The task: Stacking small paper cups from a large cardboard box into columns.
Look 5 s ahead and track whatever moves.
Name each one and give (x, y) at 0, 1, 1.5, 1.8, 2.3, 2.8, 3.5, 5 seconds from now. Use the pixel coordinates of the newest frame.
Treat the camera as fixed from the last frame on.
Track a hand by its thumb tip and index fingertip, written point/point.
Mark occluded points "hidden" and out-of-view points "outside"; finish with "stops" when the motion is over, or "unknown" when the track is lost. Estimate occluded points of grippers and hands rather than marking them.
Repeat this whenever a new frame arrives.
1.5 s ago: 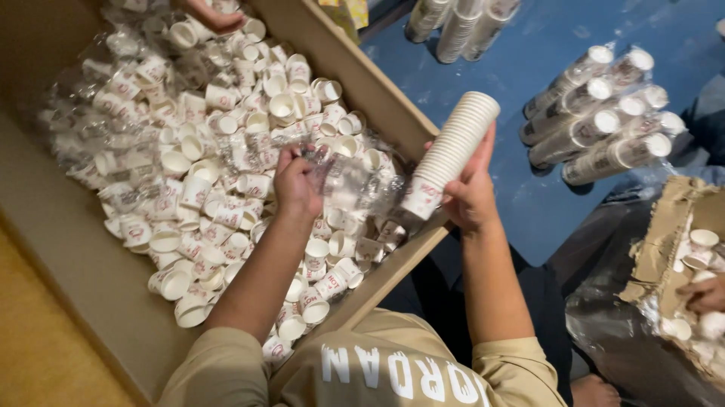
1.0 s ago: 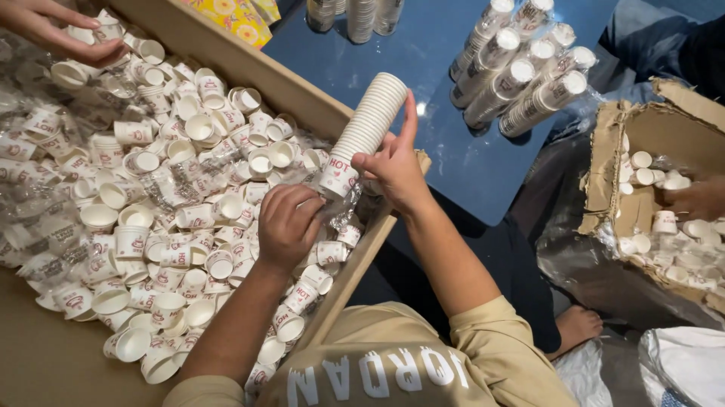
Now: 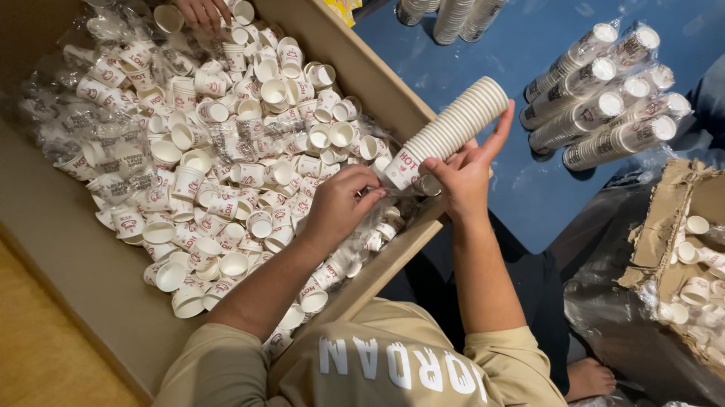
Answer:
tall stack of white paper cups: (446, 133) (435, 137) (416, 141) (408, 144) (395, 151) (371, 157) (389, 168) (387, 211)
clear plastic sleeve: (379, 209) (391, 208) (389, 201) (386, 206) (384, 209) (382, 199) (388, 185) (387, 209)
left hand: (383, 195)/(378, 187) (397, 197)/(376, 195) (393, 172)/(375, 172) (393, 176)/(368, 139) (405, 194)/(389, 156) (394, 165)/(374, 113) (380, 180)/(371, 145) (398, 149)/(390, 126)
right hand: (429, 155)/(518, 110) (419, 160)/(502, 109) (410, 170)/(470, 122) (393, 184)/(453, 116) (404, 176)/(437, 125) (408, 183)/(387, 149) (413, 168)/(420, 148) (403, 157)/(402, 147)

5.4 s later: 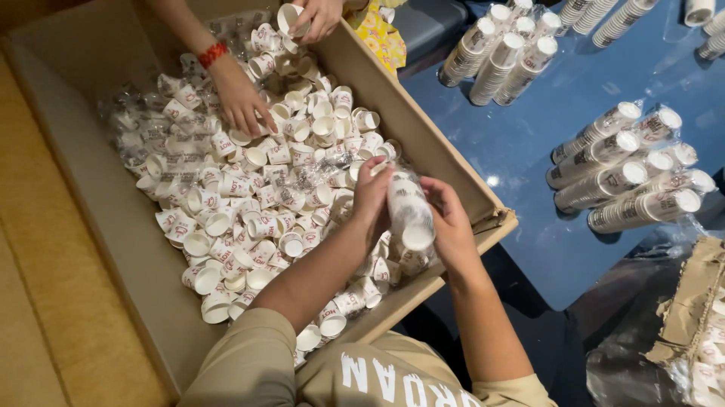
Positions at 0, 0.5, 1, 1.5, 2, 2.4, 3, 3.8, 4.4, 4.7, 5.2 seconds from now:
tall stack of white paper cups: (409, 209) (461, 215) (625, 206) stops
clear plastic sleeve: (408, 207) (461, 215) (625, 206) stops
small white paper cup: hidden hidden hidden hidden hidden hidden hidden (378, 173) (374, 188) (398, 196) hidden
left hand: (391, 166)/(386, 159) (386, 177)/(389, 177) (403, 210)/(399, 202) (413, 224)/(417, 191) (414, 208)/(421, 194) (412, 229)/(413, 186) (404, 198)/(395, 173) (382, 183)/(365, 161) (386, 205)/(381, 179) (407, 200)/(399, 178) (332, 192)/(334, 192)
right hand: (426, 201)/(426, 180) (426, 222)/(455, 179) (581, 215)/(615, 220) (564, 220)/(629, 212) (417, 211)/(428, 184) (414, 216)/(425, 182) (417, 213)/(425, 180) (414, 215)/(438, 170) (412, 220)/(428, 179) (411, 230)/(418, 184) (411, 227)/(416, 183)

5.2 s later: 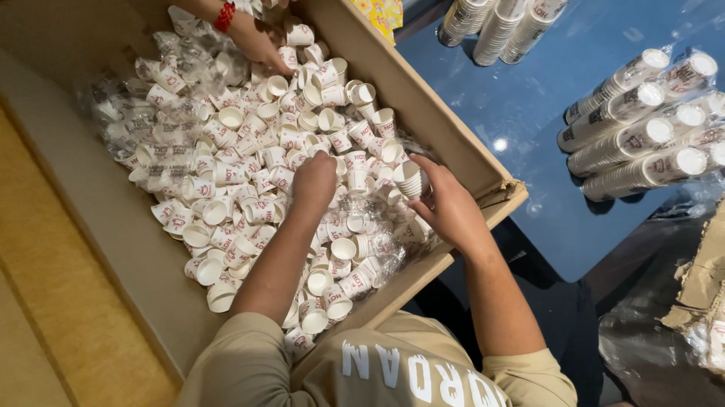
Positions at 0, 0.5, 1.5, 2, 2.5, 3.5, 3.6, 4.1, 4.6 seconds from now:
stack of white paper cups: (409, 181) (411, 185) (412, 177) (419, 175) (430, 167) (404, 194) (398, 203) (393, 222) (394, 211)
left hand: (327, 172)/(329, 172) (380, 169)/(378, 164) (386, 134)/(380, 130) (387, 154)/(392, 152) (381, 179)/(368, 149) (372, 177)/(364, 161) (381, 190)/(367, 169) (401, 193)/(396, 184) (297, 173)/(282, 178)
right hand: (410, 206)/(413, 158) (413, 209)/(417, 165) (411, 209)/(426, 154) (412, 203)/(424, 150) (416, 192)/(443, 139) (406, 223)/(404, 170) (408, 229)/(398, 178) (410, 247)/(385, 192) (401, 234)/(392, 184)

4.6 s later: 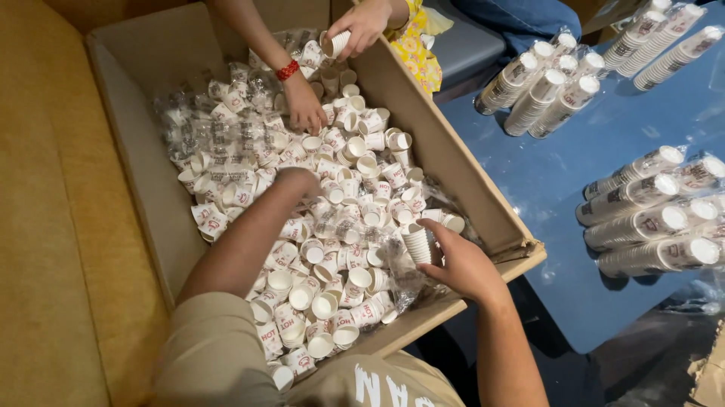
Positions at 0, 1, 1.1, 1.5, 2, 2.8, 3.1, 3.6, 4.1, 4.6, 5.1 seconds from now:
stack of white paper cups: (419, 246) (420, 235) (421, 233) (421, 237) (424, 232) (422, 228) (420, 231) (418, 230) (421, 232) (425, 230) (416, 233)
clear plastic sleeve: (346, 220) (387, 214) (386, 201) (406, 203) stops
small white paper cup: hidden hidden hidden hidden hidden hidden (366, 183) (389, 177) hidden hidden hidden
left hand: (326, 196)/(311, 198) (383, 231)/(392, 208) (358, 202)/(366, 183) (344, 196)/(340, 188) (395, 198)/(392, 196) (357, 200)/(345, 168) (366, 192)/(367, 168) (388, 184)/(382, 176) (403, 201)/(405, 184) (404, 245)/(401, 226) (410, 212)/(396, 207)
right hand: (423, 270)/(421, 221) (418, 257)/(426, 209) (420, 256)/(427, 208) (423, 261)/(429, 210) (424, 262)/(442, 196) (422, 255)/(433, 201) (422, 259)/(430, 202) (417, 262)/(431, 202) (418, 266)/(430, 203) (419, 265)/(437, 200) (419, 271)/(430, 203)

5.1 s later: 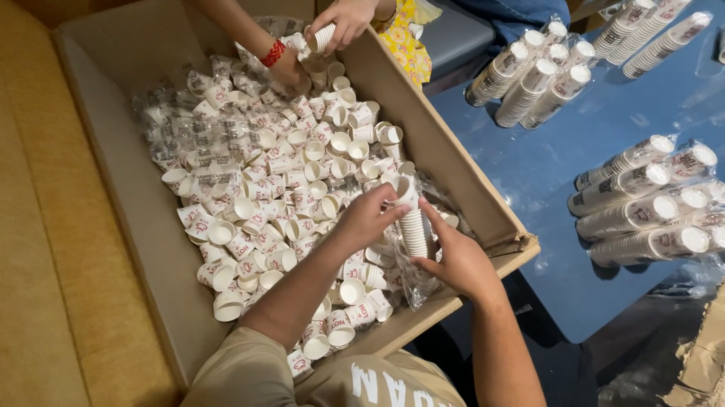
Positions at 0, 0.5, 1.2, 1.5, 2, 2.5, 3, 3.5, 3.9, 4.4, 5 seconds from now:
stack of white paper cups: (412, 230) (413, 237) (444, 212) (415, 231) (395, 235) (441, 204) (477, 195) (472, 199) (476, 197) (473, 200) (469, 204)
clear plastic sleeve: (408, 198) (408, 198) (408, 198) (408, 198) (408, 198) (408, 198) (408, 207) (384, 185) (389, 234) (422, 253) (408, 259)
left hand: (405, 209)/(391, 205) (417, 230)/(406, 227) (353, 210)/(363, 192) (372, 214)/(381, 181) (386, 229)/(402, 220) (371, 182)/(374, 167) (408, 209)/(396, 195) (376, 185)/(378, 161) (397, 222)/(396, 220) (422, 249)/(417, 225) (423, 249)/(414, 227)
right hand: (418, 267)/(425, 199) (422, 273)/(419, 203) (432, 242)/(476, 180) (425, 266)/(425, 198) (428, 262)/(404, 214) (428, 246)/(468, 179) (459, 217)/(538, 180) (458, 219)/(534, 182) (466, 216)/(539, 184) (464, 220)/(535, 182) (462, 224)/(525, 185)

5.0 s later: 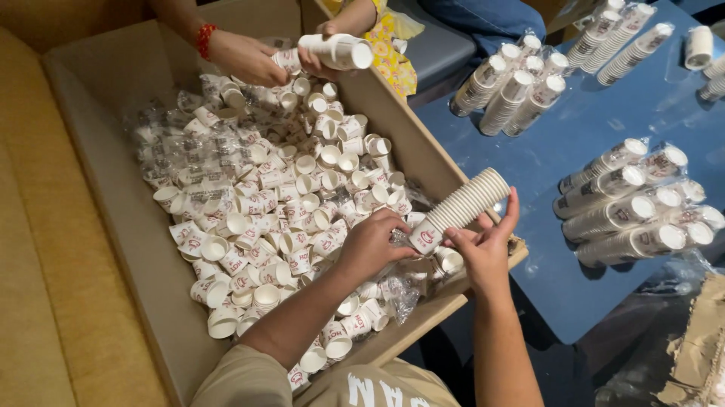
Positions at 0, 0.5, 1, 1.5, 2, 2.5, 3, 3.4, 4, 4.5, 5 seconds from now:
stack of white paper cups: (459, 210) (467, 209) (477, 208) (469, 218) (462, 222) (440, 225) (427, 229) (407, 232) (388, 226) (393, 238) (394, 238)
clear plastic sleeve: (402, 266) (405, 268) (407, 268) (406, 266) (399, 275) (401, 283) (396, 285) (398, 282) (436, 267) (437, 278) (414, 285)
left hand: (414, 256)/(405, 234) (414, 250)/(409, 238) (423, 258)/(420, 250) (415, 238)/(411, 233) (423, 245)/(415, 218) (425, 269)/(420, 228) (427, 268)/(424, 233) (411, 217)/(401, 179) (380, 218)/(366, 187) (385, 229)/(377, 196) (391, 225)/(378, 194)
right hand: (452, 230)/(511, 191) (462, 224)/(519, 196) (462, 227)/(535, 202) (449, 244)/(528, 212) (443, 253)/(520, 211) (426, 260)/(484, 205) (427, 263)/(463, 210) (418, 254)/(440, 204) (415, 258)/(420, 247) (418, 264)/(420, 255) (413, 262)/(414, 247)

